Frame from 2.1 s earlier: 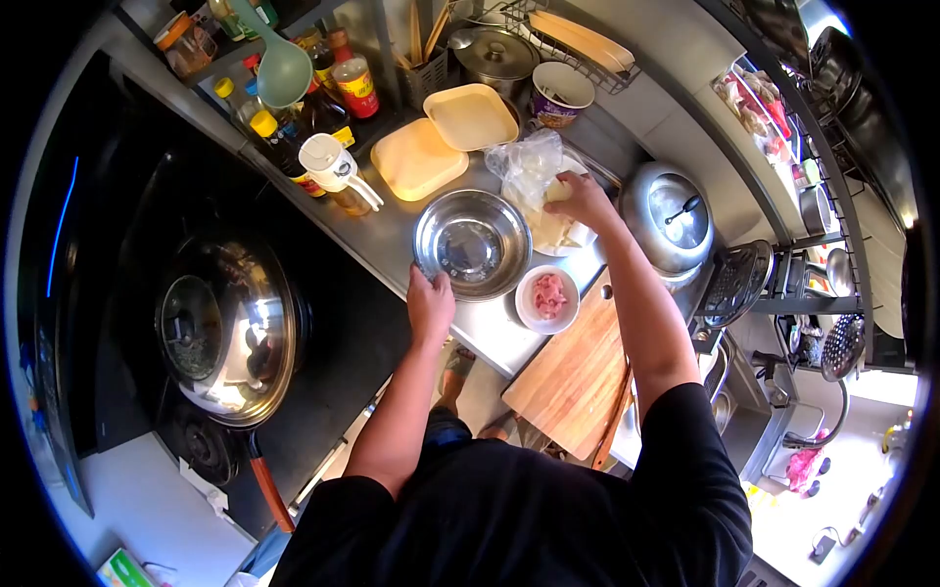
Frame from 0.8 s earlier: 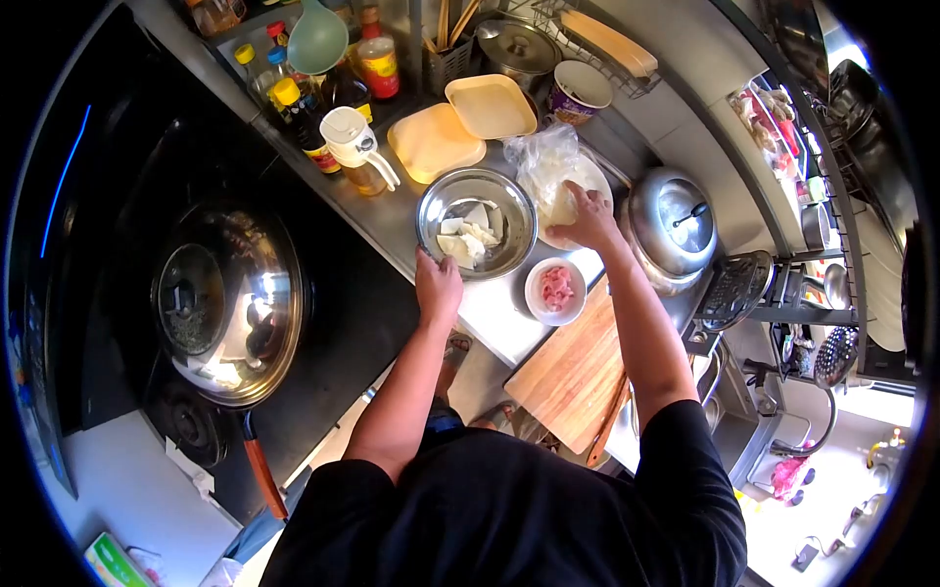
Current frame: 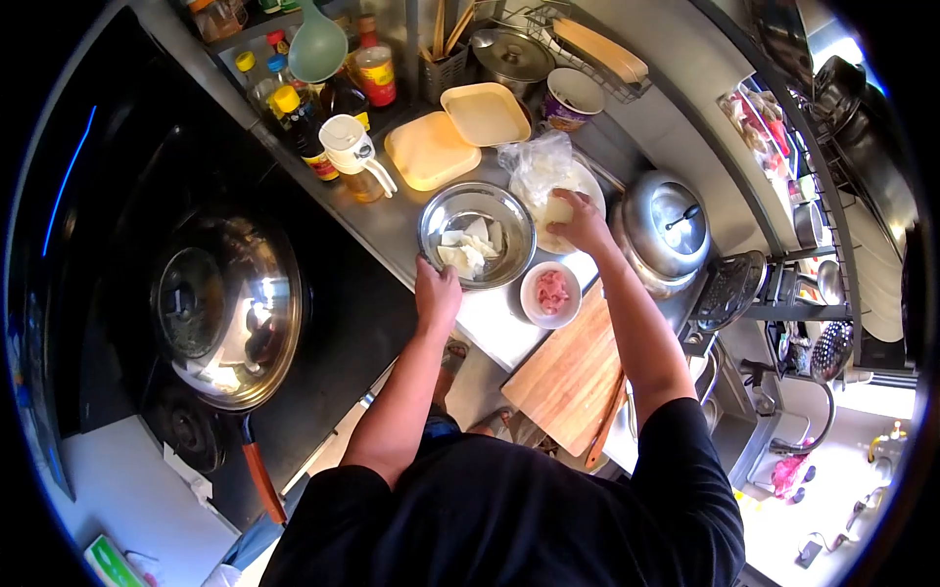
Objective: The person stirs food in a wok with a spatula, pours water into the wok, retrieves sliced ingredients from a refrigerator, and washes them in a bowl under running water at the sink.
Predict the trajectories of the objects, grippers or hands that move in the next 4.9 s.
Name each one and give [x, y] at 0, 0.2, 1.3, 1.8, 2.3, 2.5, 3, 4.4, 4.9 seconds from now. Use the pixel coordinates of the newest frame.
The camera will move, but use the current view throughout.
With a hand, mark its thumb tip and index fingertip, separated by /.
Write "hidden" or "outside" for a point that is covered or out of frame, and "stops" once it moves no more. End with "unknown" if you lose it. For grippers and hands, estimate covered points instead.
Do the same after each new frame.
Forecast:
stainless steel mixing bowl: [477, 235] [478, 235] [480, 234] [477, 234] [477, 235] [481, 235] [474, 235] [647, 449] [698, 485]
white vegetable slices: [468, 249] [469, 250] [473, 242] [470, 241] [469, 241] [472, 242] [465, 240] [643, 450] [695, 487]
left hand: [445, 268]/[433, 257] [448, 268]/[437, 255] [450, 268]/[440, 257] [449, 267]/[438, 256] [447, 268]/[435, 256] [451, 267]/[440, 253] [445, 268]/[433, 254] [613, 467]/[617, 444] [704, 481]/[709, 456]
right hand: [553, 228]/[556, 192] [555, 226]/[558, 194] [544, 192]/[547, 182] [576, 230]/[581, 207] [591, 199]/[589, 189] [544, 207]/[543, 188] [579, 220]/[569, 201] [672, 473]/[662, 454] [689, 508]/[687, 500]

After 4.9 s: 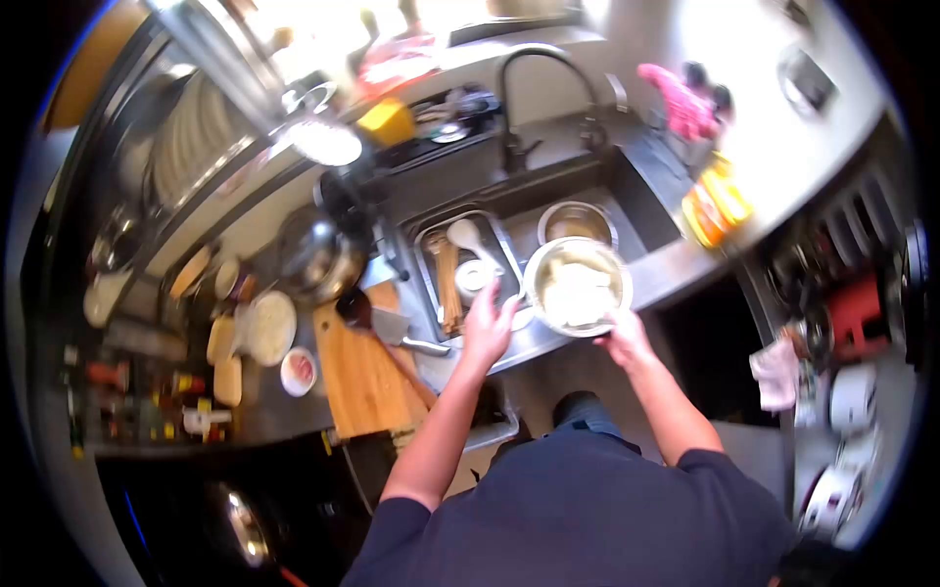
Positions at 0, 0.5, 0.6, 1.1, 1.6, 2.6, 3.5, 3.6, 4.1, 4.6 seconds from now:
stainless steel mixing bowl: [577, 286] [597, 234] [595, 230] [599, 208] stops
white vegetable slices: [577, 292] [596, 236] [597, 235] [600, 212] [594, 204] [594, 208] [598, 215] [591, 211] stops
left hand: [519, 300]/[498, 280] [550, 163]/[529, 143] [549, 152]/[531, 127] [557, 184]/[530, 177] [580, 209]/[585, 215] stops
right hand: [605, 308]/[597, 306] [623, 244]/[617, 246] [621, 242]/[615, 244] [620, 218]/[615, 223] [628, 203]/[632, 180] [609, 211]/[592, 181] [610, 222]/[585, 196] [597, 221]/[582, 197] [589, 207]/[585, 189] [597, 208]/[587, 188]

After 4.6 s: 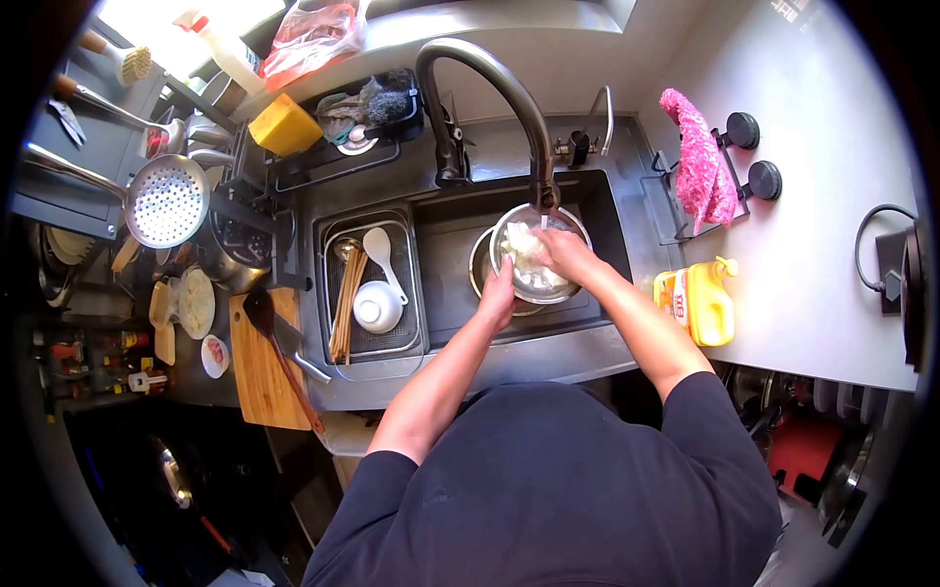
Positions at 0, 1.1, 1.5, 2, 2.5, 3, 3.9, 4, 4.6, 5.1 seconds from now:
white vegetable slices: [529, 252] [527, 263] [515, 261] [516, 255] [529, 250] [541, 250] [550, 256] stops
left hand: [506, 255]/[515, 254] [498, 260]/[508, 256] [493, 261]/[505, 258] [490, 260]/[502, 257] [498, 250]/[503, 250] [481, 183]/[476, 177] [482, 277]/[487, 270] [487, 275]/[491, 268] [501, 275]/[508, 269] [490, 259]/[499, 255]
right hand: [533, 261]/[531, 230] [534, 276]/[534, 233] [522, 282]/[519, 250] [542, 267]/[541, 252] [561, 263]/[548, 267] [570, 267]/[559, 268] [583, 272]/[572, 272] stops

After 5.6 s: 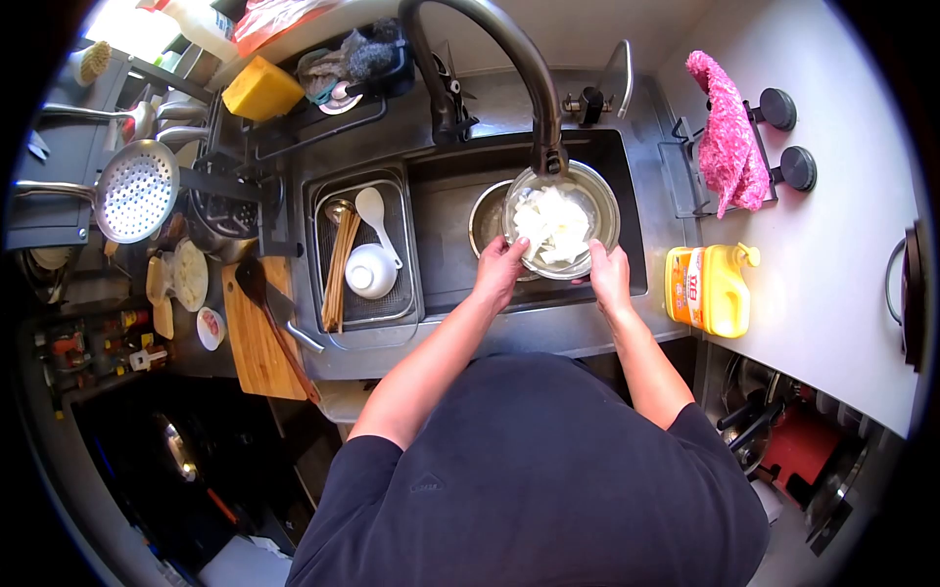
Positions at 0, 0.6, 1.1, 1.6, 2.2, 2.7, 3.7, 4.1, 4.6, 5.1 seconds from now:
stainless steel mixing bowl: [561, 220] [562, 219] [563, 216] [559, 219] [563, 218] [583, 209] [586, 208] [559, 226] [496, 224] [531, 220]
white vegetable slices: [551, 225] [550, 222] [549, 223] [564, 221] [573, 216] [597, 206] [556, 225] [543, 232] [492, 231] [520, 227]
left hand: [526, 237]/[526, 232] [538, 240]/[530, 239] [494, 209]/[497, 201] [574, 240]/[548, 188] unknown
right hand: [595, 239]/[585, 237] [597, 240]/[585, 239] [595, 240]/[585, 237] [592, 240]/[589, 229] [598, 235]/[596, 225] [619, 225]/[631, 204] [617, 229]/[639, 205] [583, 251]/[573, 251] [564, 145]/[549, 143] [546, 157]/[530, 151]

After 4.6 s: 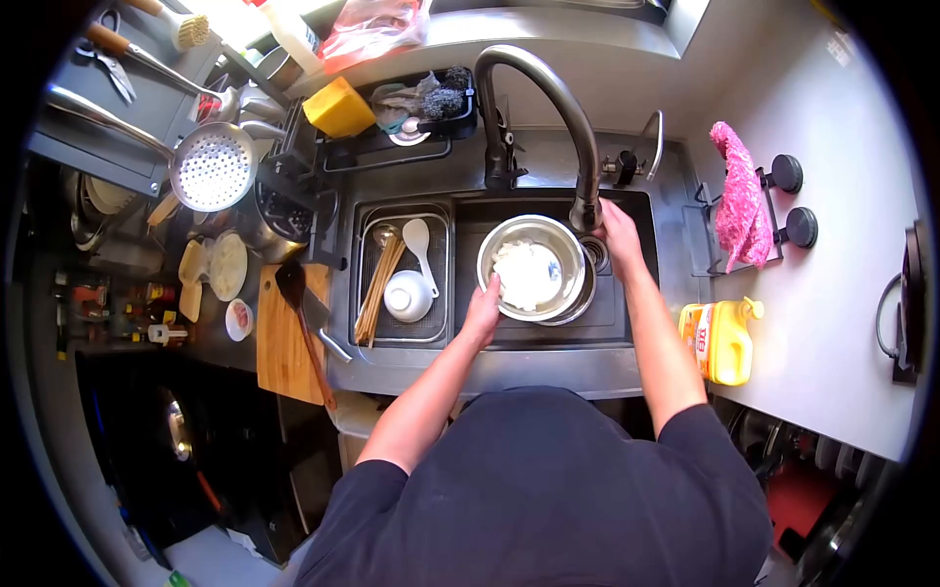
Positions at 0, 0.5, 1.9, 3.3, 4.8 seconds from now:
stainless steel mixing bowl: [530, 267] [562, 268] [574, 268] [573, 267] [569, 274]
white vegetable slices: [526, 273] [551, 273] [569, 275] [568, 274] [563, 281]
left hand: [496, 275]/[505, 274] [526, 269]/[535, 270] [541, 265]/[548, 265] [539, 261]/[545, 263] [533, 271]/[539, 270]
right hand: [599, 202]/[586, 199] [582, 211]/[568, 205] [580, 257]/[578, 248] [576, 261]/[572, 242] [563, 272]/[570, 241]

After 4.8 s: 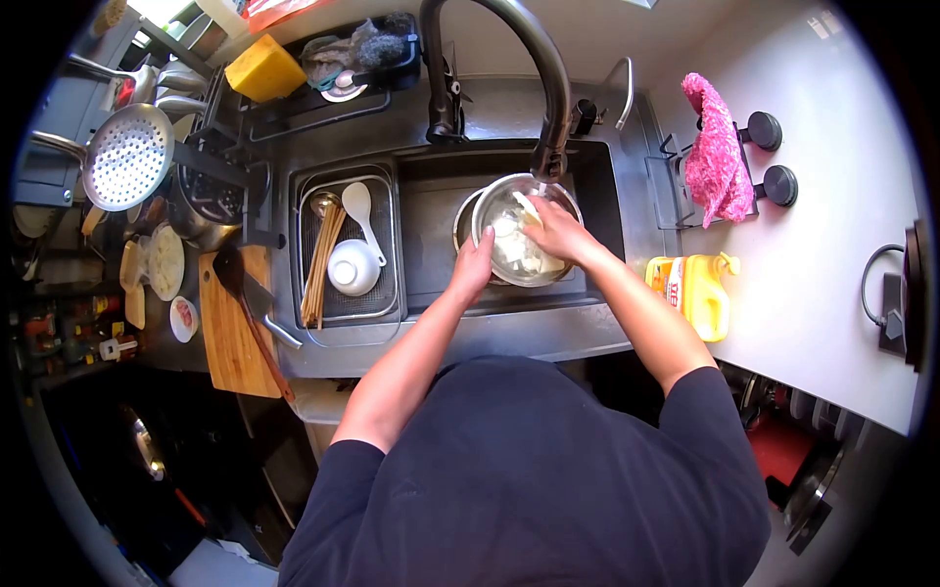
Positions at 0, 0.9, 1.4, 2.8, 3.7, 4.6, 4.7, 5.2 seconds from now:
stainless steel mixing bowl: [527, 230] [525, 221] [509, 228] [490, 253] [479, 252] [487, 245] [488, 243] [497, 243]
white vegetable slices: [521, 238] [509, 224] [498, 254] [476, 267] [461, 264] hidden hidden hidden
left hand: [488, 230]/[493, 228] [487, 223]/[492, 218] [472, 231]/[477, 227] [458, 242]/[461, 241] [453, 237]/[451, 239] [476, 220]/[449, 219] [479, 218]/[450, 215] [494, 216]/[462, 220]
right hand: [522, 228]/[527, 195] [524, 239]/[524, 199] [460, 209]/[466, 203] [478, 266]/[475, 229] [469, 260]/[468, 224] [464, 257]/[466, 218] [464, 257]/[466, 218] [469, 258]/[474, 215]

